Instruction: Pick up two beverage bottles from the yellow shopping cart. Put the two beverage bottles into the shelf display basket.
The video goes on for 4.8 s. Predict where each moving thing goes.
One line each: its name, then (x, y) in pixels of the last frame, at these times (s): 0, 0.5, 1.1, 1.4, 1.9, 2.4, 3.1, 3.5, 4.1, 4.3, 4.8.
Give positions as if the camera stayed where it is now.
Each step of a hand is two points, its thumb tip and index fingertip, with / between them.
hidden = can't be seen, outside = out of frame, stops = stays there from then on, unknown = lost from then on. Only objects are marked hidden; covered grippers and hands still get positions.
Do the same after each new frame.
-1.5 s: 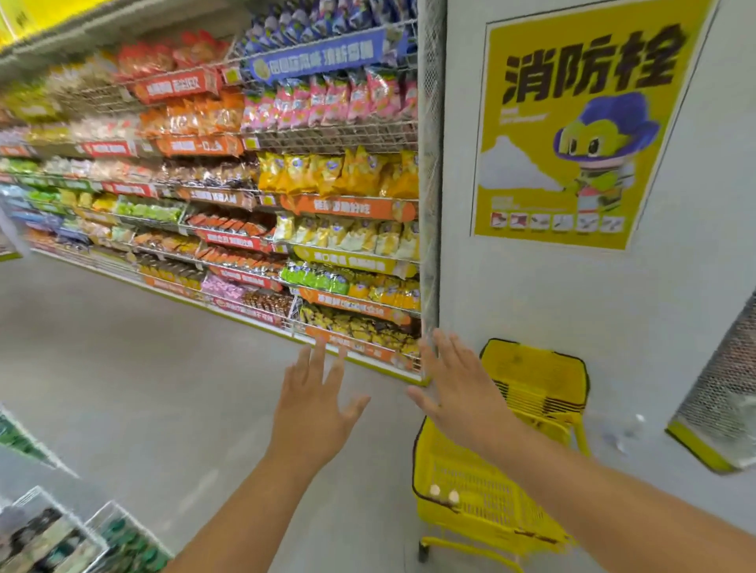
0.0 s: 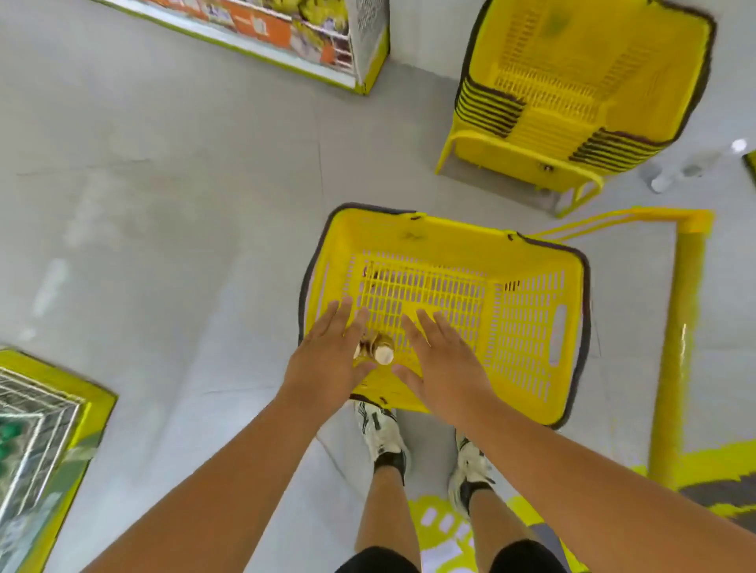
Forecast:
brown Nescafe coffee bottle: (359, 348) (360, 350) (362, 317) (379, 307) (398, 231) hidden hidden hidden hidden hidden hidden
brown Nescafe coffee bottle: (382, 350) (378, 355) (393, 329) (438, 318) (608, 268) hidden hidden hidden hidden hidden hidden
left hand: (375, 358)/(364, 304) (359, 374)/(365, 336) (374, 326)/(368, 312) (392, 311)/(388, 295) (424, 226)/(402, 169) unknown
right hand: (392, 359)/(406, 312) (375, 372)/(378, 330) (382, 335)/(389, 320) (430, 322)/(440, 303) (586, 282)/(634, 244) unknown

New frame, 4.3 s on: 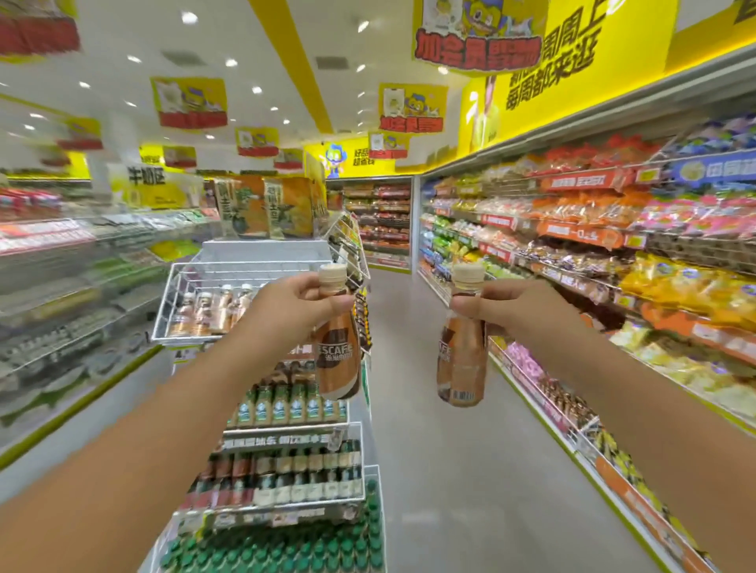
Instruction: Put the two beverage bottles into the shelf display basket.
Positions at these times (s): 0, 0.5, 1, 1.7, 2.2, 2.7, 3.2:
brown Nescafe coffee bottle: (337, 338) (174, 302) (164, 276) (162, 289) (170, 295) (173, 306) (179, 316)
brown Nescafe coffee bottle: (463, 339) (284, 301) (247, 275) (199, 287) (190, 294) (193, 308) (199, 315)
left hand: (354, 301)/(347, 287) (189, 268)/(181, 261) (176, 252)/(168, 245) (172, 266)/(171, 262) (181, 281)/(180, 276) (186, 291)/(180, 287) (190, 295)/(185, 285)
right hand: (452, 304)/(455, 310) (269, 271)/(278, 281) (239, 259)/(243, 264) (193, 267)/(196, 264) (183, 279)/(189, 276) (188, 292)/(196, 293) (191, 296)/(211, 296)

